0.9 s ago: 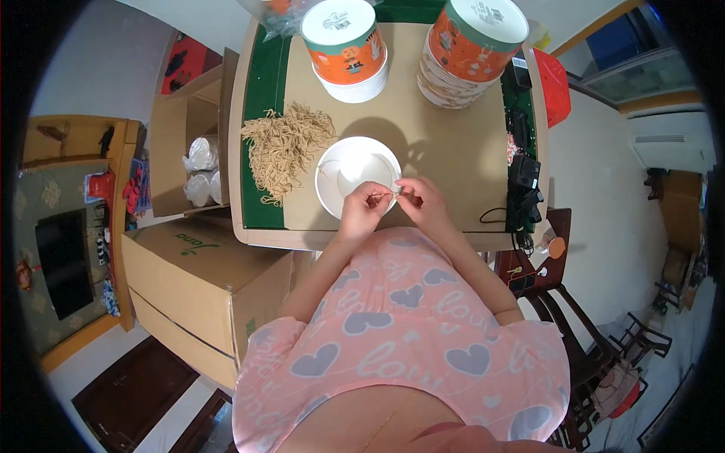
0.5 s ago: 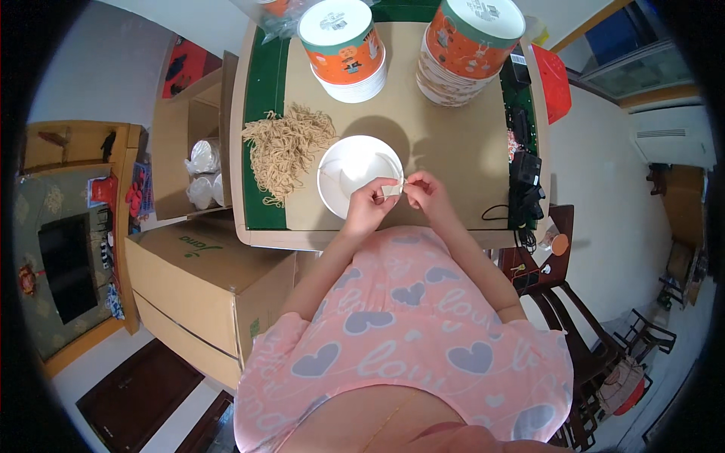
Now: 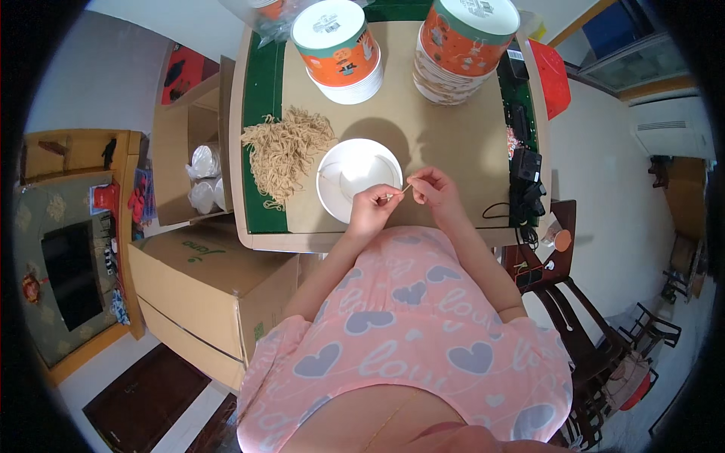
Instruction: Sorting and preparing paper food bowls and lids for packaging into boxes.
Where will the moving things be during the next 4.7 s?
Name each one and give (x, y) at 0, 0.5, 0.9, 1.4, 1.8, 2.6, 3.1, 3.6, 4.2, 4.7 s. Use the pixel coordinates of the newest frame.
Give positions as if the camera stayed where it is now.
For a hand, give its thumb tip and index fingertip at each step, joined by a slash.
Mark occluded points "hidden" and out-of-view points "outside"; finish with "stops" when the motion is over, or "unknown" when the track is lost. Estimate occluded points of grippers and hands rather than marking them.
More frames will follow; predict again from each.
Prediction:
piece of tan twine: (404, 189) (403, 184) (403, 187) (402, 186) (402, 184) (393, 183) (388, 184) (390, 185) (393, 188) (382, 196)
left hand: (400, 198)/(399, 195) (402, 191)/(401, 189) (400, 192)/(400, 190) (402, 191)/(398, 192) (399, 189)/(397, 190) (390, 194)/(388, 191) (386, 181)/(389, 184) (387, 189)/(388, 189) (388, 191)/(392, 188) (376, 196)/(379, 195)
right hand: (413, 182)/(413, 180) (414, 181)/(414, 174) (412, 191)/(410, 181) (409, 187)/(415, 184) (407, 184)/(410, 183) (399, 178)/(402, 176) (399, 188)/(396, 182) (401, 190)/(394, 183) (398, 190)/(401, 187) (392, 202)/(390, 190)

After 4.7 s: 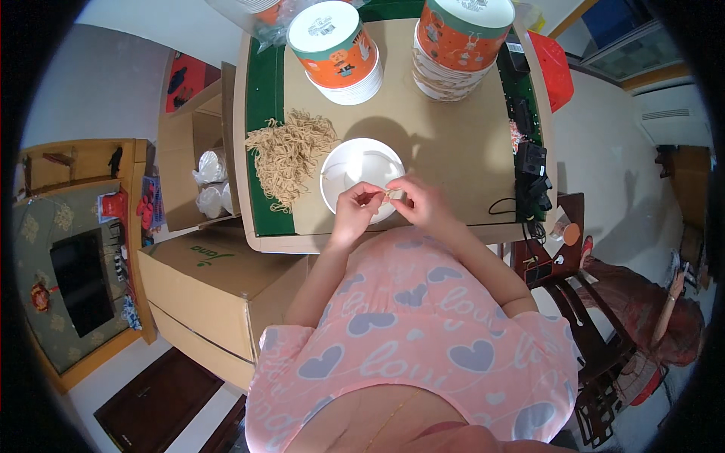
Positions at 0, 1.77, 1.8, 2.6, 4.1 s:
white paper bowl: (362, 178) (362, 178) (362, 178) (362, 178) (391, 199)
left hand: (380, 195)/(383, 195) (382, 197)/(385, 197) (382, 196)/(385, 197) (382, 193)/(384, 193) (358, 191)/(360, 194)
right hand: (397, 201)/(394, 189) (394, 199)/(396, 196) (393, 199)/(396, 196) (399, 193)/(397, 188) (409, 174)/(405, 169)

